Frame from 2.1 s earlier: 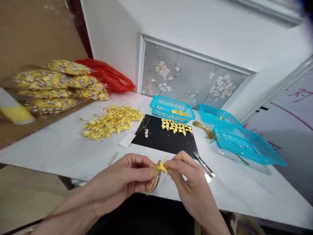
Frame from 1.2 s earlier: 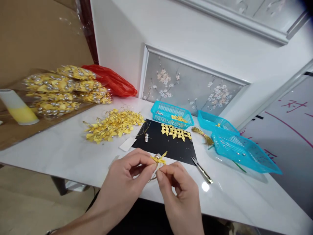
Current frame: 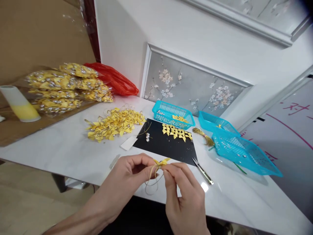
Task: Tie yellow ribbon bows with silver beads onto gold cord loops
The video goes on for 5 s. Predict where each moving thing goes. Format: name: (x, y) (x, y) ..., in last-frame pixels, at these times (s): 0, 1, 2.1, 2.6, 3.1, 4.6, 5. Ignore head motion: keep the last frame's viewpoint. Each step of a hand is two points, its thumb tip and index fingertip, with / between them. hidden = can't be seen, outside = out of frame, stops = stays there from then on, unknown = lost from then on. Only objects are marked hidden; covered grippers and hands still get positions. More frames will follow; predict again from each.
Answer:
yellow ribbon bow with silver beads and gold cord loop: (159, 164) (159, 169) (156, 172) (154, 167) (156, 170) (162, 173) (162, 171)
left hand: (159, 166)/(159, 176) (157, 170)/(158, 181) (160, 171)/(157, 179) (151, 167)/(151, 175) (150, 171)/(151, 181) (158, 174)/(160, 182) (158, 170)/(159, 178)

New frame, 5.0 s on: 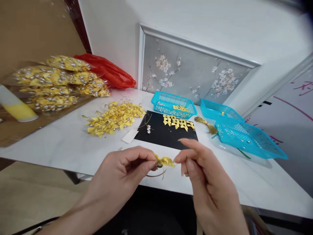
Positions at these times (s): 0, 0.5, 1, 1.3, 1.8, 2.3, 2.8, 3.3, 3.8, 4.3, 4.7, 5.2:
left hand: (158, 161)/(160, 169) (157, 161)/(157, 168) (156, 159)/(155, 165) (157, 159)/(156, 165) (159, 158)/(157, 165) (160, 158)/(158, 164) (161, 158)/(157, 166) (161, 159)/(158, 166) (162, 158)/(155, 169) (162, 161)/(152, 169) (162, 162)/(155, 169) (162, 163)/(156, 168)
right hand: (189, 164)/(179, 145) (170, 172)/(156, 169) (169, 172)/(160, 172) (169, 171)/(161, 172) (169, 168)/(162, 171) (169, 166)/(162, 172) (171, 166)/(163, 171) (170, 166)/(163, 170) (170, 166)/(163, 171) (171, 165)/(163, 170) (171, 166)/(160, 167) (169, 166)/(160, 170)

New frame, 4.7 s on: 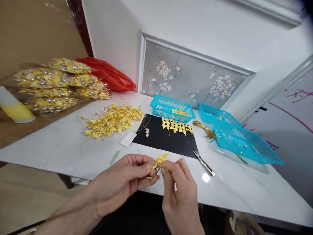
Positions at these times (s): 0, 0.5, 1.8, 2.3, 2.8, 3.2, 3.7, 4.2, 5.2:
yellow ribbon bow with silver beads and gold cord loop: (159, 162) (159, 162) (155, 165) (153, 151) (158, 156) (160, 161) (166, 159) (162, 158) (161, 163)
left hand: (160, 166)/(153, 173) (160, 167)/(154, 173) (159, 162)/(160, 171) (152, 153)/(149, 158) (157, 157)/(155, 165) (159, 161)/(161, 162) (161, 157)/(164, 164) (159, 158)/(159, 161) (168, 167)/(170, 157)
right hand: (169, 171)/(157, 171) (167, 170)/(158, 175) (166, 165)/(157, 163) (192, 195)/(181, 212) (200, 171)/(192, 178) (170, 158)/(166, 167) (179, 157)/(169, 154) (226, 178)/(221, 178) (172, 156)/(168, 162)

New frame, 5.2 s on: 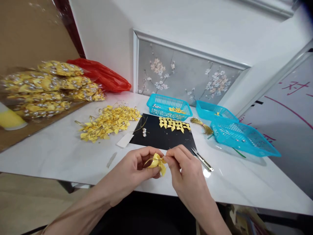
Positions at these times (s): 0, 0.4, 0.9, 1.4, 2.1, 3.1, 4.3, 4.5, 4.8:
yellow ribbon bow with silver beads and gold cord loop: (157, 163) (157, 162) (158, 161) (156, 158) (157, 161) (161, 158) (157, 155) stops
left hand: (164, 167)/(166, 157) (162, 178)/(166, 164) (158, 160)/(162, 158) (157, 160)/(162, 156) (154, 159)/(155, 160) (159, 165)/(157, 170) (158, 150)/(152, 159) (160, 148)/(155, 156) (161, 153)/(155, 160)
right hand: (168, 155)/(164, 162) (169, 159)/(165, 163) (171, 153)/(167, 158) (165, 160)/(158, 165) (202, 145)/(196, 130) (127, 201)/(107, 214) (165, 158)/(157, 158) (166, 155)/(158, 158) (165, 155)/(159, 158)

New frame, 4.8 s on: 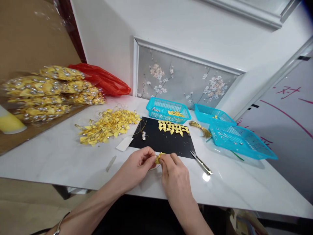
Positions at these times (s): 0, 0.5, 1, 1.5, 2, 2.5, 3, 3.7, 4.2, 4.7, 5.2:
yellow ribbon bow with silver beads and gold cord loop: (158, 159) (159, 158) (157, 160) (156, 164) (157, 165) (157, 166) (157, 163) (154, 164) (153, 156) (156, 157) (160, 160)
metal thread snips: (202, 163) (202, 163) (202, 163) (202, 163) (202, 163) (202, 163) (202, 163) hidden hidden (197, 158) (183, 165)
left hand: (161, 157)/(154, 163) (158, 158)/(156, 166) (155, 159)/(161, 167) (153, 153)/(151, 162) (154, 160)/(150, 169) (158, 161)/(145, 165) (154, 161)/(147, 164) (151, 159)/(151, 164) (150, 154)/(154, 155) (155, 159)/(155, 156) (160, 162)/(164, 160)
right hand: (164, 158)/(159, 162) (163, 159)/(157, 161) (162, 158)/(157, 163) (174, 147)/(172, 154) (173, 151)/(171, 157) (176, 151)/(172, 155) (177, 151)/(173, 155) (197, 148)/(194, 151) (186, 158)/(183, 158) (201, 161)/(198, 162) (188, 171)/(180, 163)

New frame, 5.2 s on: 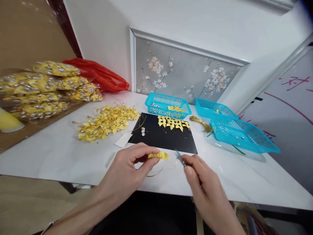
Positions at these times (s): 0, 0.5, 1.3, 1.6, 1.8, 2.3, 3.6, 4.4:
metal thread snips: (181, 160) (166, 167) (164, 164) (173, 156) (184, 144) (170, 161) (187, 153) (190, 157)
right hand: (187, 167)/(179, 159) (173, 172)/(166, 163) (172, 167)/(160, 163) (178, 160)/(169, 156) (189, 150)/(186, 146) (181, 166)/(173, 166) (191, 156)/(187, 151) (161, 170)/(160, 178)

